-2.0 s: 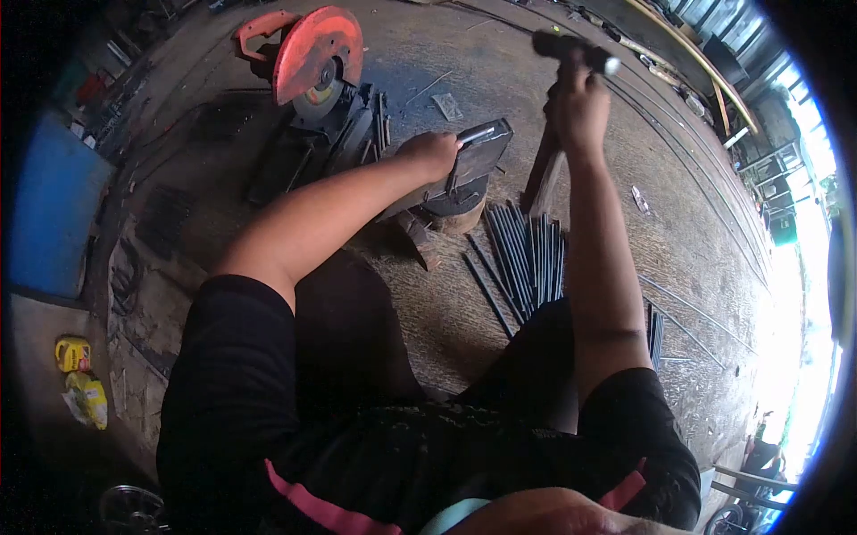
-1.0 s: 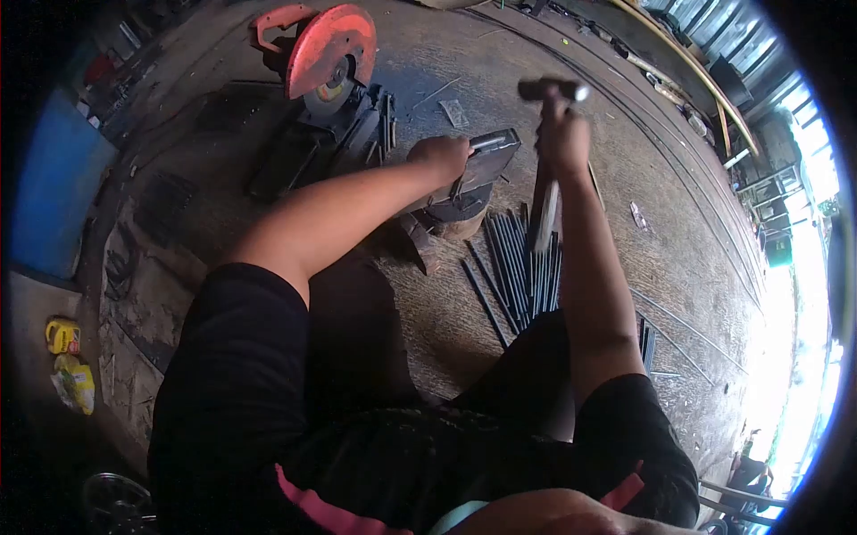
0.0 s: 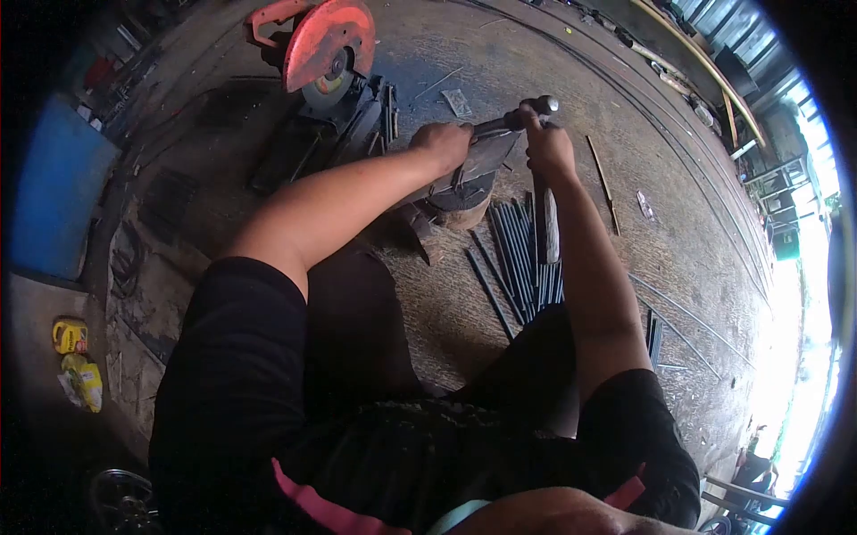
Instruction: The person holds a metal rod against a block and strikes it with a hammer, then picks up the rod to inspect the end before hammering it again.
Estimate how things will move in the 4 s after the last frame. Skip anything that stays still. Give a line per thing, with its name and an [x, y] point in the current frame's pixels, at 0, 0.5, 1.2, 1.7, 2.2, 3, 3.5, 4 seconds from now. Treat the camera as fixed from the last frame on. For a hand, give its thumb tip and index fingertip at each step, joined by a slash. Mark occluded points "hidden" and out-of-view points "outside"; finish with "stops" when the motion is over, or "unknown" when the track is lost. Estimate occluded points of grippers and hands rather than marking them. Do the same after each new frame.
ball-peen hammer with wooden handle: [540, 160] [536, 161] [532, 162] [560, 121] [579, 107] [541, 163] [547, 170] [545, 172]
dark metal rod: [478, 132] [477, 131] [480, 130] [482, 129] [484, 128] [486, 124] [468, 130] [451, 126]
left hand: [470, 141]/[459, 137] [469, 138]/[462, 135] [469, 141]/[467, 132] [459, 136]/[470, 129] [460, 135]/[472, 127] [466, 139]/[472, 131] [461, 137]/[453, 133] [448, 129]/[437, 145]
right hand: [521, 110]/[532, 138] [513, 109]/[530, 137] [516, 108]/[530, 141] [552, 72]/[557, 92] [584, 55]/[573, 84] [522, 120]/[536, 135] [522, 127]/[536, 149] [521, 127]/[532, 138]

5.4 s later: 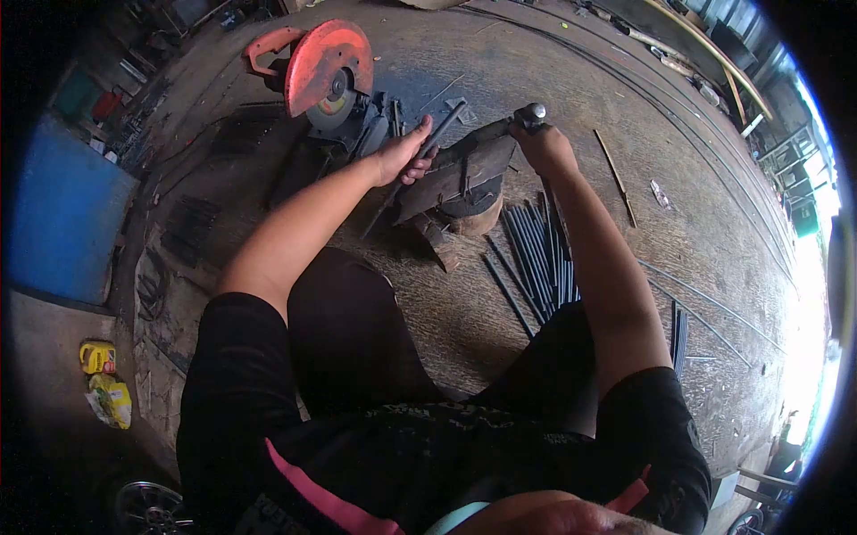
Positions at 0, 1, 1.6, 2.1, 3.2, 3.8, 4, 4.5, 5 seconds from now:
ball-peen hammer with wooden handle: [544, 166] [563, 136] [536, 160] [543, 163] [535, 159] [537, 156] [546, 141] [532, 166] [551, 102]
dark metal rod: [418, 158] [470, 138] stops
left hand: [425, 116]/[431, 156] [467, 134]/[457, 144] [463, 130]/[450, 145] [473, 134]/[458, 148] [472, 134]/[456, 147] [474, 137]/[459, 144] stops
right hand: [512, 130]/[526, 131] [554, 74]/[555, 110] [510, 111]/[525, 137] [508, 111]/[527, 130] [513, 116]/[531, 131] [514, 119]/[535, 138] [532, 92]/[543, 119] [506, 125]/[519, 151] [549, 47]/[553, 77]

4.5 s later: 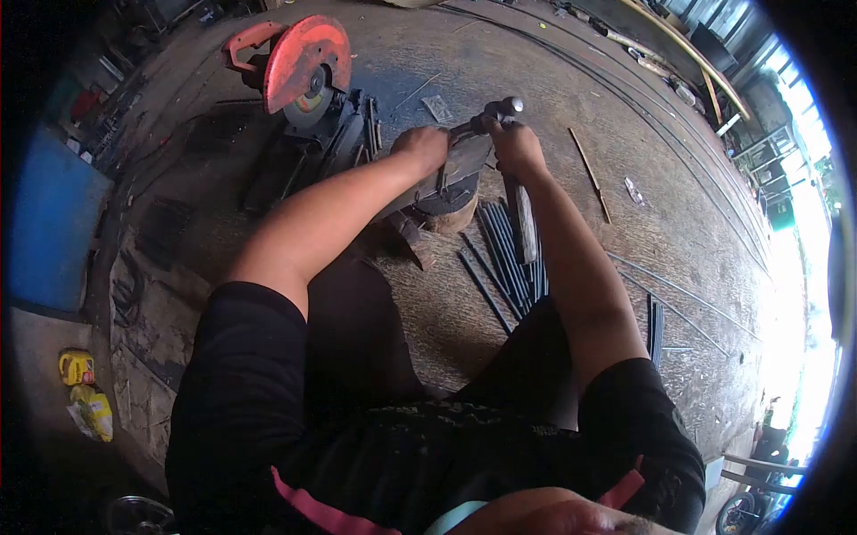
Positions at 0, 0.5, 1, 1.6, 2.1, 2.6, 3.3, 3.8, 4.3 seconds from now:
ball-peen hammer with wooden handle: [513, 163] [538, 99] [520, 121] [521, 161] [510, 234] [453, 281] [474, 301] stops
dark metal rod: [454, 132] [454, 134] [443, 129] [455, 131] [429, 131] [436, 161] [498, 140] [510, 189] [502, 208]
left hand: [446, 143]/[439, 144] [452, 140]/[437, 141] [442, 137]/[428, 135] [447, 142]/[435, 140] [427, 137]/[412, 136] [433, 166]/[420, 159] [513, 150]/[499, 153] [524, 102]/[539, 109] [531, 129]/[537, 123]
right hand: [486, 122]/[498, 149] [537, 47]/[537, 76] [511, 74]/[518, 96] [491, 125]/[506, 149] [480, 257]/[491, 249] [450, 284]/[455, 278] [482, 211]/[482, 196] [484, 250]/[472, 225] [474, 273]/[451, 234]

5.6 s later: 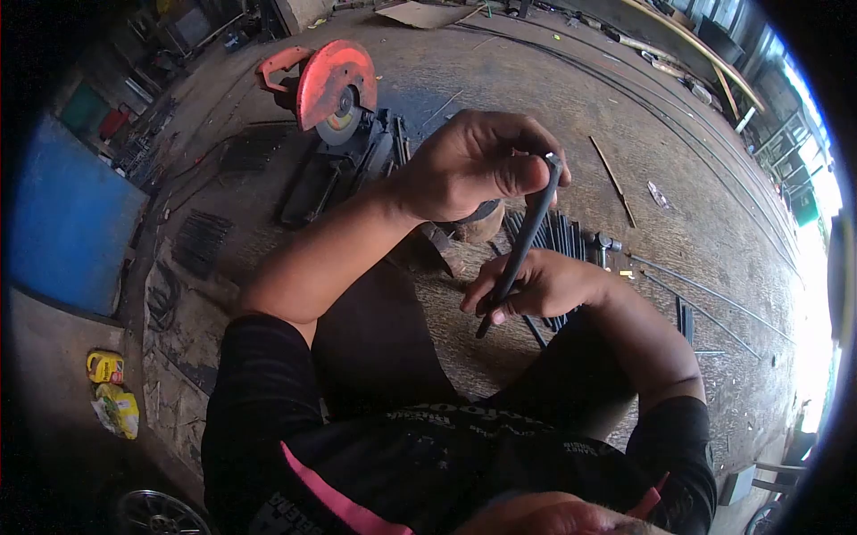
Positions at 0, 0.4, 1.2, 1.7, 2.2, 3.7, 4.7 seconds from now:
dark metal rod: [524, 241] [526, 233] [562, 254] [558, 248] [559, 265] [538, 267] [531, 214]
left hand: [533, 174]/[563, 162] [534, 186]/[563, 164] [583, 237]/[587, 195] [582, 234]/[593, 189] [586, 263]/[610, 218] [558, 255]/[572, 219] [532, 154]/[564, 166]
right hand: [493, 320]/[469, 305] [494, 307]/[470, 282] [550, 275]/[560, 254] [555, 276]/[558, 252] [559, 296]/[575, 288] [532, 306]/[546, 263] [550, 236]/[591, 127]

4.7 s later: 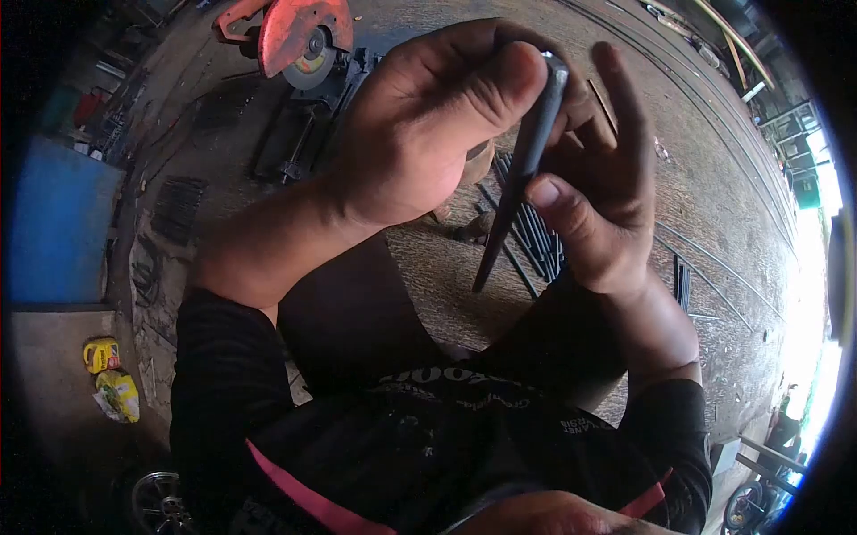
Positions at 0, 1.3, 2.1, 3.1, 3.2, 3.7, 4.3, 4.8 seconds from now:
ball-peen hammer with wooden handle: [471, 231] [471, 231] [471, 231] [471, 231] [471, 231] [471, 231] [457, 254] [458, 223]
dark metal rod: [525, 163] [477, 141] [454, 117] [464, 132] [458, 130] [454, 87] [449, 74] [421, 75]
left hand: [529, 73]/[577, 96] [458, 11]/[481, 20] outside/[402, 10] [494, 82]/[465, 92] [486, 66]/[459, 86] [469, 72]/[465, 83] [439, 79]/[442, 81] [419, 76]/[416, 77]
right hand: [552, 196]/[612, 53] [468, 197]/[445, 164] [487, 149]/[462, 125] [455, 176]/[463, 174] [451, 176]/[460, 175] [464, 169]/[479, 171] [470, 271]/[468, 247] [478, 236]/[483, 224]

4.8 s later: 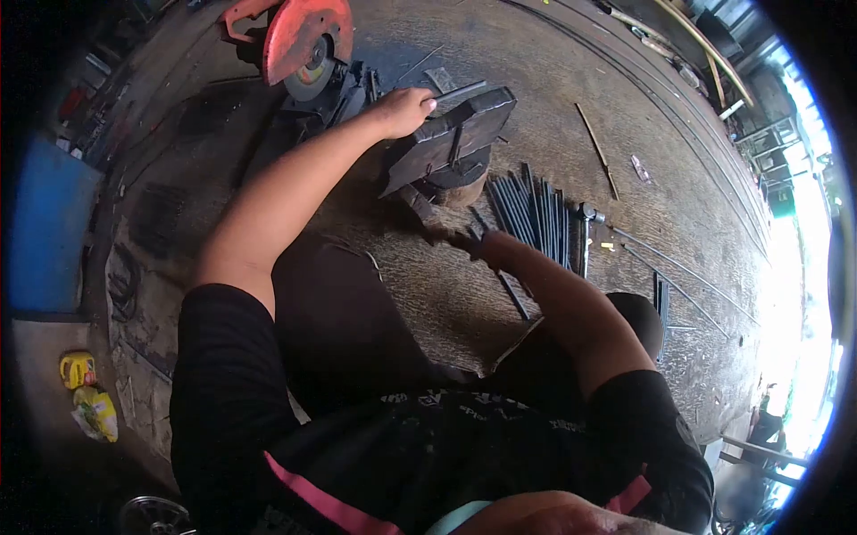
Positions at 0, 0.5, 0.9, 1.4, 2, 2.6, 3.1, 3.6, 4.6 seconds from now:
ball-peen hammer with wooden handle: [485, 257] [588, 119] [580, 123] [550, 112] [567, 68] [541, 104] [549, 67] [532, 129] [475, 108]
dark metal rod: [437, 99] [446, 111] [455, 111] [458, 110] [463, 113] [461, 111] [463, 111] [419, 128] [400, 135]
left hand: [436, 100]/[430, 100] [444, 117]/[434, 114] [448, 121]/[441, 110] [450, 119]/[442, 113] [459, 119]/[448, 117] [456, 119]/[445, 118] [455, 120]/[447, 116] [414, 137]/[402, 134] [391, 143]/[380, 140]
right hand: [476, 260]/[479, 248] [573, 95]/[563, 87] [547, 88]/[561, 89] [525, 64]/[530, 78] [572, 21]/[564, 34] [521, 60]/[526, 77] [562, 27]/[547, 38] [505, 72]/[502, 100] [484, 47]/[481, 66]

